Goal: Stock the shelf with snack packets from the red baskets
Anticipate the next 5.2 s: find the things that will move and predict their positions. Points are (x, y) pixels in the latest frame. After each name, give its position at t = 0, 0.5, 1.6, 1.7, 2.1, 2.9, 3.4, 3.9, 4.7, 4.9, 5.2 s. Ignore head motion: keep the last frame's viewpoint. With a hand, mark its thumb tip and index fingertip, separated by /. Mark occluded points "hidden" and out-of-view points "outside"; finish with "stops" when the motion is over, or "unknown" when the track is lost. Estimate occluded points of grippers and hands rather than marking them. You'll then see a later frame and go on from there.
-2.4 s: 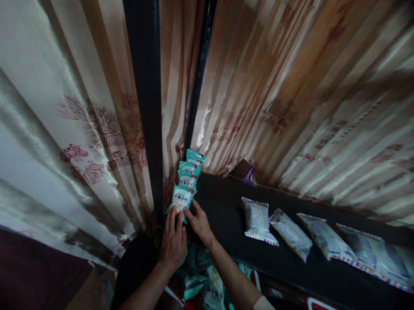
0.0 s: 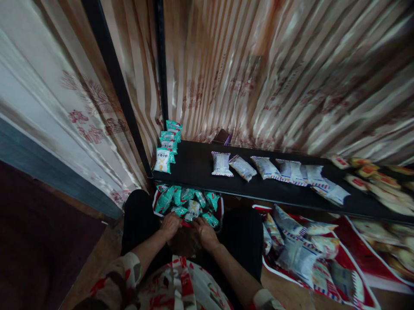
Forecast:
red basket of teal snack packets: (188, 207) (189, 207) (188, 206) (189, 206) (191, 210) (193, 216) (195, 218) stops
teal snack packet: hidden hidden hidden hidden hidden hidden hidden (211, 218) (210, 200) (209, 193) (206, 181)
left hand: (181, 224)/(181, 226) (183, 226)/(182, 226) (182, 226)/(181, 227) (182, 227)/(181, 228) (182, 233)/(182, 236) (187, 244)/(187, 246) (198, 231)/(202, 235) (206, 222)/(214, 208) (204, 204)/(204, 193) (204, 197)/(202, 187) (201, 185)/(198, 178)
right hand: (196, 229)/(190, 224) (195, 227)/(191, 226) (196, 228)/(191, 225) (195, 228)/(191, 225) (195, 238)/(191, 234) (198, 247)/(194, 242) (219, 216)/(217, 204) (226, 221)/(213, 208) (220, 194)/(217, 186) (219, 187)/(217, 181) (212, 179)/(208, 174)

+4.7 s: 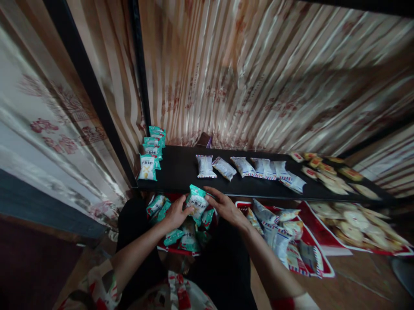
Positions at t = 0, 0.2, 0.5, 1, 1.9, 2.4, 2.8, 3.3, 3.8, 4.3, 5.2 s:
teal snack packet: (197, 203) (195, 198) (192, 186) (183, 164) (174, 144) (173, 145) (172, 145) (172, 146) (173, 146) (172, 144) (172, 143)
left hand: (192, 208)/(191, 197) (191, 201)/(189, 192) (187, 189)/(185, 183) (180, 164)/(175, 161) (173, 148)/(172, 141) (173, 147)/(171, 145) (173, 147)/(170, 145) (174, 153)/(171, 150) (174, 152)/(172, 150) (173, 150)/(171, 148) (180, 224)/(180, 209)
right hand: (206, 197)/(203, 189) (204, 190)/(202, 184) (197, 183)/(194, 178) unknown

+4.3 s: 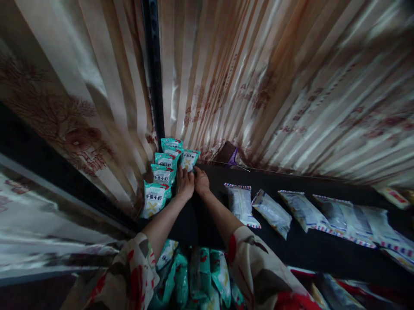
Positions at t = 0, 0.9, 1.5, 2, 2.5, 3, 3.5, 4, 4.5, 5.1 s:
teal snack packet: hidden (201, 270) (190, 281) (197, 275) (203, 245) (198, 199) (194, 176) (190, 172) stops
left hand: (191, 174)/(187, 169) outside/(197, 282) (175, 288)/(179, 284) (172, 272)/(176, 294) (193, 265)/(194, 260) (194, 212)/(190, 199) (193, 187)/(184, 175) (188, 185)/(185, 173) (187, 203)/(187, 188) outside/(160, 280)
right hand: (194, 175)/(194, 168) (216, 294)/(208, 275) outside/(200, 292) outside/(203, 295) (222, 308)/(211, 268) (203, 221)/(203, 209) (195, 188)/(197, 180) (191, 183)/(193, 176) (196, 190)/(200, 184) (188, 275)/(184, 261)

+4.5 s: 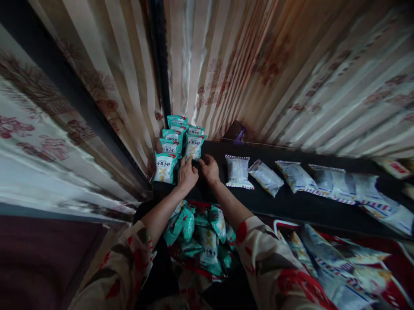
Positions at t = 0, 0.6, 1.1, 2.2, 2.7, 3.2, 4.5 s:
teal snack packet: hidden (182, 231) (180, 235) (208, 249) (193, 202) (198, 175) (190, 156)
left hand: (192, 168)/(192, 157) (170, 238)/(172, 221) (171, 259)/(171, 233) (192, 257)/(190, 233) (187, 211)/(182, 199) (191, 187)/(186, 177) (189, 177)/(186, 160)
right hand: (200, 160)/(204, 156) (193, 216)/(190, 208) unknown

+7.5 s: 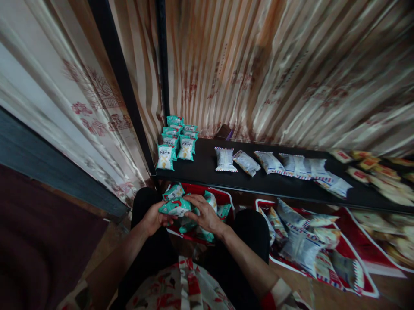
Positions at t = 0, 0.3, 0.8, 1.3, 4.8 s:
teal snack packet: (175, 208) (181, 200) (192, 186) (193, 166) (185, 155)
left hand: (168, 202)/(175, 210) (169, 190)/(178, 207) (186, 192)/(184, 189) (183, 172)/(184, 165) (189, 202)/(198, 195)
right hand: (186, 213)/(182, 199) (190, 205)/(189, 196) (197, 185)/(196, 184) (195, 164)/(196, 163) (218, 205)/(216, 208)

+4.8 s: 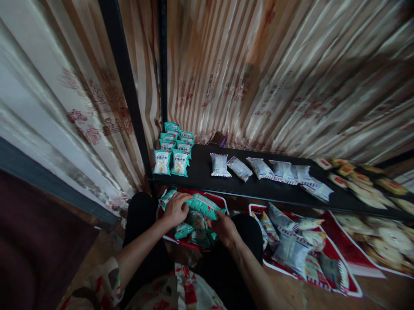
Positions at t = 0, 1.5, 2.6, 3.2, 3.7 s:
teal snack packet: (202, 207) (197, 196) (182, 167) (180, 168) (179, 167)
left hand: (185, 206)/(193, 199) (201, 187)/(204, 182) (168, 169)/(164, 158) (167, 165)/(157, 154) (167, 166)/(158, 156)
right hand: (213, 209)/(211, 212) (199, 201)/(197, 195) (185, 172)/(188, 165) (182, 171)/(184, 166) (179, 172)/(190, 163)

